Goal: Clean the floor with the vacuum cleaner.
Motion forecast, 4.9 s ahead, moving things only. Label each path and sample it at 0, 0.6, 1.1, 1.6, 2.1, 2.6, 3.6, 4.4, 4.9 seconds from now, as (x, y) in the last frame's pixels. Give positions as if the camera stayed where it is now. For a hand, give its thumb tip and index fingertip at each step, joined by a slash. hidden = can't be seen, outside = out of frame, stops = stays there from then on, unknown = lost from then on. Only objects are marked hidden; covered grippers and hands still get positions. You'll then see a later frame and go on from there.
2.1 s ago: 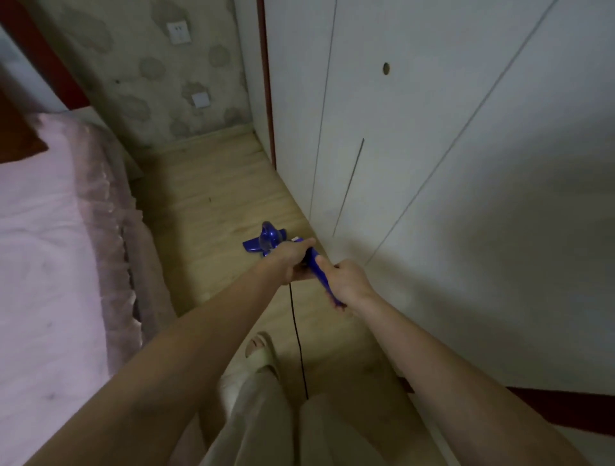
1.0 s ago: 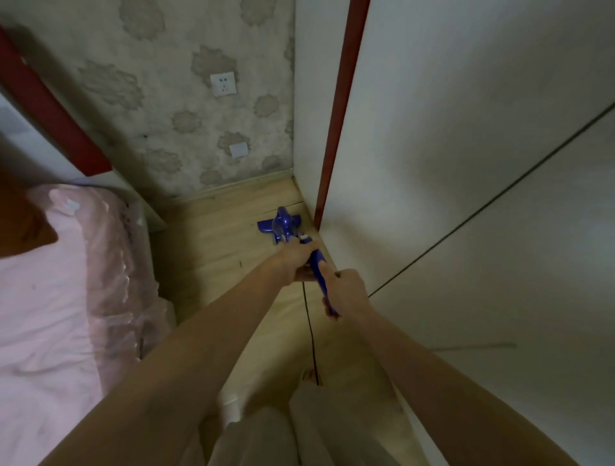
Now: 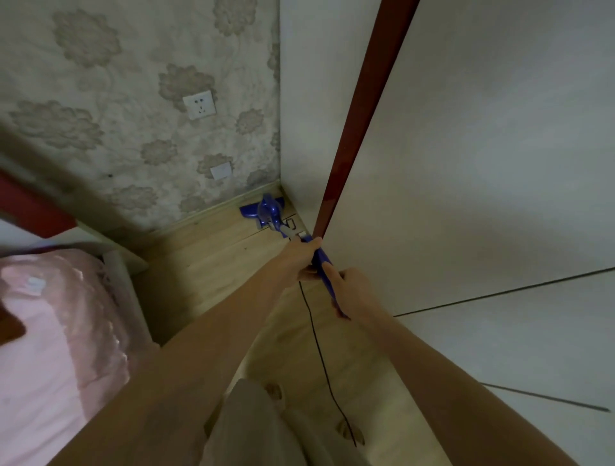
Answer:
blue corded stick vacuum cleaner: (279, 222) (376, 355) (471, 413) (329, 284) (278, 202) (296, 208) (535, 446) (359, 283) (333, 249)
left hand: (322, 240)/(312, 244) (424, 344)/(425, 355) (455, 377)/(462, 392) (373, 291)/(365, 295) (315, 220)/(311, 226) (350, 226)/(342, 230) (520, 412)/(518, 421) (395, 303)/(393, 305) (374, 282)/(362, 274)
right hand: (324, 261)/(330, 288) (449, 375)/(465, 410) (505, 424)/outside (388, 317)/(393, 345) (318, 234)/(322, 259) (358, 242)/(365, 267) (581, 464)/outside (407, 328)/(414, 357) (382, 306)/(384, 327)

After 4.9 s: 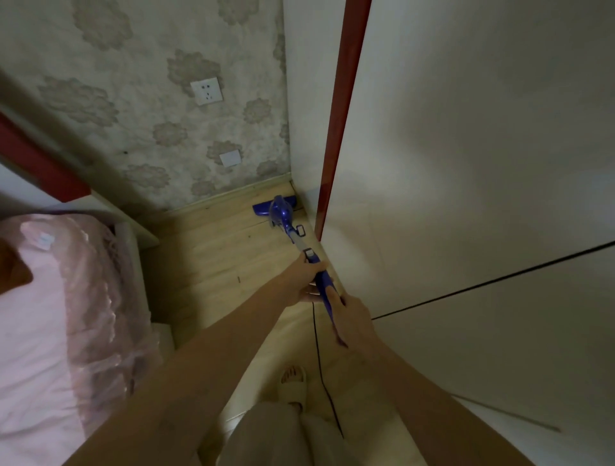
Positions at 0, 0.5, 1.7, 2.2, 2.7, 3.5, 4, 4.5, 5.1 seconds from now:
blue corded stick vacuum cleaner: (289, 228) (298, 294) (202, 348) (174, 256) (179, 269) outside outside (172, 341) (117, 302)
left hand: (328, 266)/(321, 258) (328, 311)/(323, 314) (261, 338)/(261, 346) (208, 280)/(210, 280) (217, 297)/(218, 293) outside (329, 420)/(337, 433) (243, 335)/(243, 335) (161, 318)/(166, 316)
right hand: (327, 287)/(327, 309) (327, 335)/(327, 364) (257, 373)/(262, 414) (201, 305)/(207, 331) (213, 322)/(219, 348) outside outside (244, 359)/(261, 382) (153, 346)/(165, 374)

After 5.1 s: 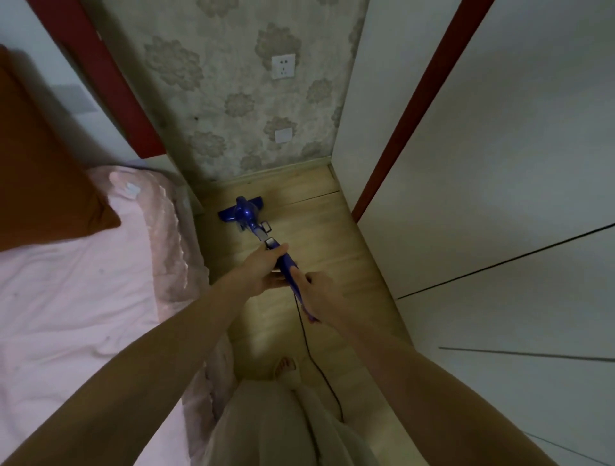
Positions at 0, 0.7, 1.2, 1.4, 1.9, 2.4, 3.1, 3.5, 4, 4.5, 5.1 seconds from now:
blue corded stick vacuum cleaner: (258, 230) (307, 392) outside (410, 441) (244, 325) (207, 290) (331, 455) outside outside (254, 354) (328, 431)
left hand: (291, 248)/(287, 250) (351, 389)/(348, 394) (421, 431)/(428, 447) (403, 407)/(410, 421) (290, 331)/(284, 328) (247, 304)/(247, 306) (373, 434)/(368, 435) outside (355, 459)/(351, 462) (288, 370)/(288, 371) (383, 405)/(380, 411)
right hand: (294, 266)/(297, 293) (368, 431)/outside outside (438, 452)/outside (297, 357)/(304, 388) (255, 332)/(262, 353) outside outside outside (294, 408)/(298, 435) (410, 464)/outside

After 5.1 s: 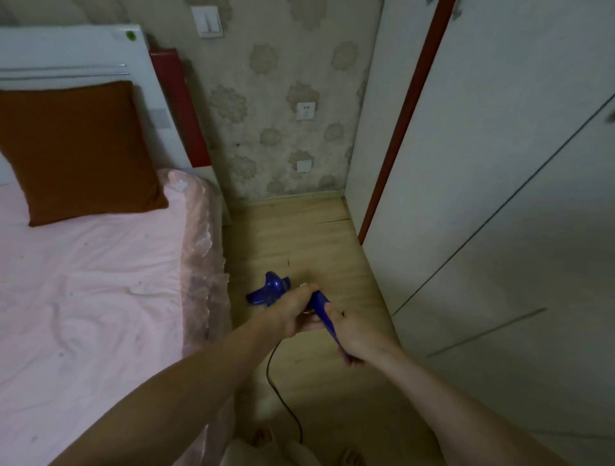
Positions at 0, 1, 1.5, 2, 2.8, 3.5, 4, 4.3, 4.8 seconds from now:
blue corded stick vacuum cleaner: (279, 288) (303, 285) (259, 220) (263, 220) (380, 333) (323, 250) (315, 214) (325, 219) (362, 272)
left hand: (324, 289)/(323, 299) (316, 279)/(311, 290) (279, 235)/(279, 242) (289, 233)/(288, 239) (386, 318)/(386, 328) (346, 271)/(343, 277) (335, 233)/(332, 237) (356, 237)/(351, 242) (404, 284)/(401, 295)
right hand: (327, 303)/(331, 330) (315, 293)/(305, 318) (278, 248)/(276, 268) (288, 243)/(289, 263) (397, 334)/(386, 356) (348, 290)/(344, 307) (336, 245)/(333, 261) (357, 250)/(357, 265) (413, 295)/(407, 321)

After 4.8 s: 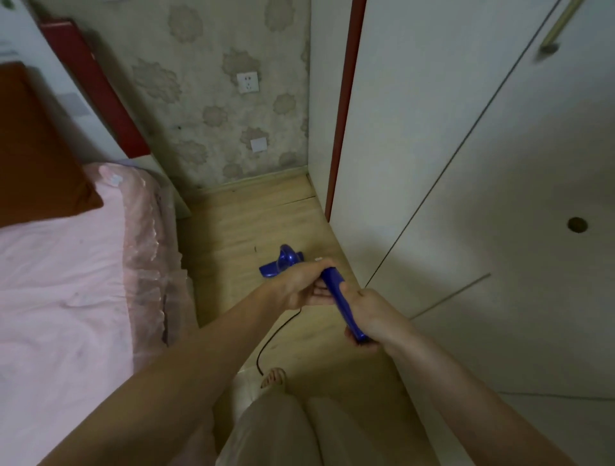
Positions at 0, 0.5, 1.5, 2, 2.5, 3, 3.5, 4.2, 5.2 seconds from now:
blue corded stick vacuum cleaner: (291, 260) (310, 336) (278, 186) (285, 199) (382, 286) (368, 285) (317, 214) (328, 169) (342, 262)
left hand: (340, 267)/(339, 279) (323, 320)/(317, 330) (305, 208)/(302, 214) (325, 217)/(321, 224) (389, 275)/(390, 289) (376, 275)/(375, 291) (353, 235)/(346, 242) (352, 185)/(348, 195) (354, 251)/(350, 266)
right hand: (342, 280)/(340, 309) (306, 353)/(292, 374) (300, 219)/(297, 239) (322, 228)/(322, 252) (395, 288)/(402, 325) (373, 289)/(370, 311) (348, 248)/(346, 271) (354, 199)/(356, 215) (349, 261)/(354, 293)

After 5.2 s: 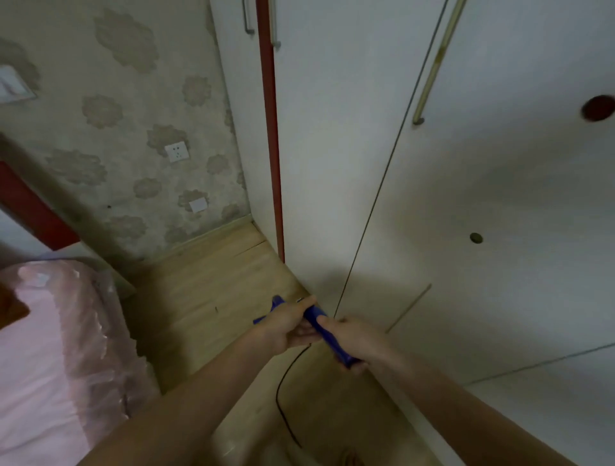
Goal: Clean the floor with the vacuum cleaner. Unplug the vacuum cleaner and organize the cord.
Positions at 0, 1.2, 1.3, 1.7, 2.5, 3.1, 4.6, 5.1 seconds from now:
blue corded stick vacuum cleaner: (312, 313) (344, 339) (343, 345) (352, 347) (338, 308) (291, 302) hidden hidden
left hand: (319, 299)/(320, 314) (343, 331)/(349, 344) (340, 337)/(346, 347) (352, 337)/(352, 350) (343, 299)/(338, 302) (282, 224)/(291, 226) unknown
right hand: (319, 312)/(330, 340) (369, 345)/(385, 368) (368, 353)/(384, 374) (375, 351)/(393, 378) (359, 310)/(367, 331) (284, 218)/(285, 226) unknown

